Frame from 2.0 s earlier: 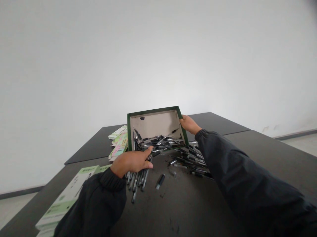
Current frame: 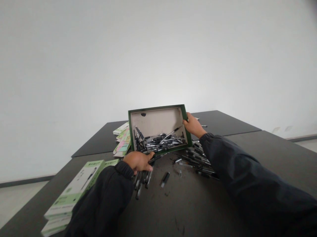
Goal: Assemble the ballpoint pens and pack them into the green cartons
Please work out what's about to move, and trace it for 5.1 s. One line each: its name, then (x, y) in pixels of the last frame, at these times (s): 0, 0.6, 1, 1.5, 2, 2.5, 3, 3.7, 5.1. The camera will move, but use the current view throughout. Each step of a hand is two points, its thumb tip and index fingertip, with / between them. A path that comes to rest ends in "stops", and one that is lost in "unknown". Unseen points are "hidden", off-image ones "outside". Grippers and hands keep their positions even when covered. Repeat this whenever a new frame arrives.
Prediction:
clear pen with black grip: (155, 158) (152, 158) (152, 158) (152, 158) (151, 157) (151, 157) (149, 156) stops
left hand: (152, 170)/(152, 152) (150, 171)/(151, 153) (150, 169)/(151, 152) (149, 170)/(151, 152) (149, 170)/(151, 153) (149, 169)/(150, 153) (147, 168)/(149, 153) (147, 169)/(149, 154) (147, 166)/(147, 164)
right hand: (184, 121)/(184, 115) (185, 120)/(184, 117) (185, 115)/(190, 110) (163, 142)/(161, 133) (166, 138)/(167, 132) (170, 139)/(166, 130) (167, 144)/(167, 145) (169, 146)/(166, 147) (171, 130)/(169, 132)

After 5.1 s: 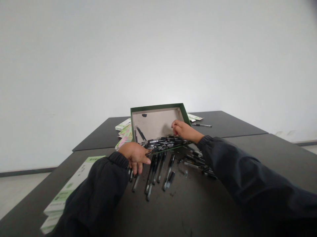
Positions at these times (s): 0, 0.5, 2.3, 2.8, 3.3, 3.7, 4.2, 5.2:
green cardboard tray: (160, 127) (160, 127) hidden hidden (254, 140) stops
clear pen with black grip: (150, 153) (150, 152) (149, 154) (150, 158) (151, 159) (150, 162) (153, 166) (158, 170)
small metal pen tip: hidden hidden hidden hidden hidden hidden (175, 160) (173, 168)
left hand: (150, 163)/(150, 161) (150, 163)/(150, 158) (150, 177)/(148, 161) (150, 180)/(148, 164) (153, 183)/(149, 161) (151, 184)/(148, 164) (153, 185)/(153, 168) (158, 192)/(154, 188)
right hand: (175, 128)/(173, 130) (194, 115)/(194, 114) unknown

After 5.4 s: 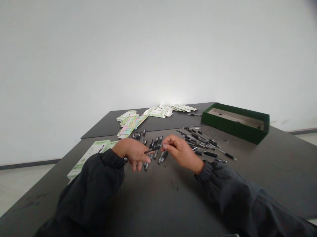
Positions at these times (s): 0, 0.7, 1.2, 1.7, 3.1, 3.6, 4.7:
clear and black pen cap: hidden hidden hidden hidden (175, 140) (171, 137) (167, 146)
left hand: (151, 162)/(150, 164) (151, 163)/(151, 162) (152, 163)/(150, 166) (152, 164)/(151, 164) (151, 164)/(153, 157) (150, 164)/(152, 159) (150, 164)/(152, 162)
right hand: (164, 146)/(164, 146) (166, 148)/(163, 148) (166, 150)/(163, 143) (167, 150)/(167, 151) (176, 140)/(175, 132) (173, 136)/(172, 138) (168, 150)/(166, 146)

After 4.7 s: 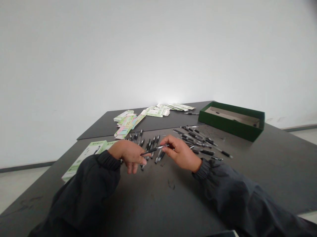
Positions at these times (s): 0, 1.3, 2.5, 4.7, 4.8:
clear pen with black grip: (153, 150) (148, 144) (140, 143) hidden (150, 164)
clear and black pen cap: (163, 146) (156, 141) (147, 140) hidden (159, 162)
left hand: (147, 164)/(148, 162) (146, 158)/(145, 157) (136, 155)/(141, 151) unknown
right hand: (164, 150)/(162, 146) (169, 138)/(167, 133) (172, 115)/(170, 111) unknown

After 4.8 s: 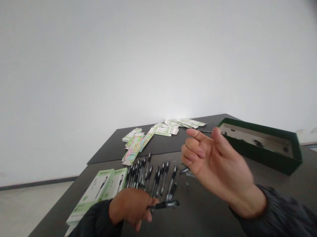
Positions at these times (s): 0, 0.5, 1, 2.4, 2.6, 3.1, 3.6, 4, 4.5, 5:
clear pen with black grip: (162, 205) (158, 195) (152, 178) (152, 190) (154, 189) (155, 170) (156, 176) (157, 181) stops
clear and black pen cap: (173, 203) (167, 193) (160, 174) (161, 189) (162, 188) (159, 154) hidden hidden hidden hidden
clear and black pen cap: (173, 190) (173, 190) (173, 190) (173, 190) (173, 190) (173, 190) (173, 190) (178, 181) (174, 187) (178, 189)
left hand: (147, 219)/(158, 215) (141, 213)/(153, 203) (144, 195)/(149, 172) (141, 216)/(155, 193) (143, 214)/(153, 199) (140, 202)/(141, 163) (140, 211)/(144, 173) (141, 213)/(146, 176) (143, 220)/(149, 184) (145, 219)/(150, 186)
right hand: (217, 139)/(190, 138) (192, 135)/(190, 129) (190, 150)/(186, 142) (148, 219)/(149, 184) (148, 208)/(146, 196) (153, 159)/(156, 167) unknown

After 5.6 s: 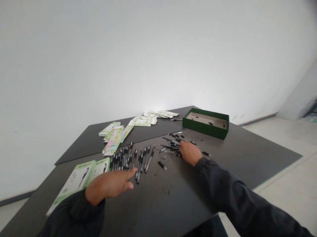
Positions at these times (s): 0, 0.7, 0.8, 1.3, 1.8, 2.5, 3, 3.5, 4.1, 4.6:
clear pen barrel with black grip: hidden (182, 147) (182, 147) (156, 145) (149, 150) (145, 154) (145, 157) (146, 158) stops
thin ink refill: hidden hidden hidden hidden hidden hidden hidden (183, 126) (178, 131) (169, 146)
right hand: (180, 149)/(181, 150) (183, 147)/(183, 147) (183, 146)/(184, 146) (154, 151)/(154, 147) (144, 153)/(145, 153) (182, 145)/(182, 146) (182, 145)/(182, 146) (189, 132)/(186, 129) (185, 135)/(182, 134) (181, 141)/(179, 142)

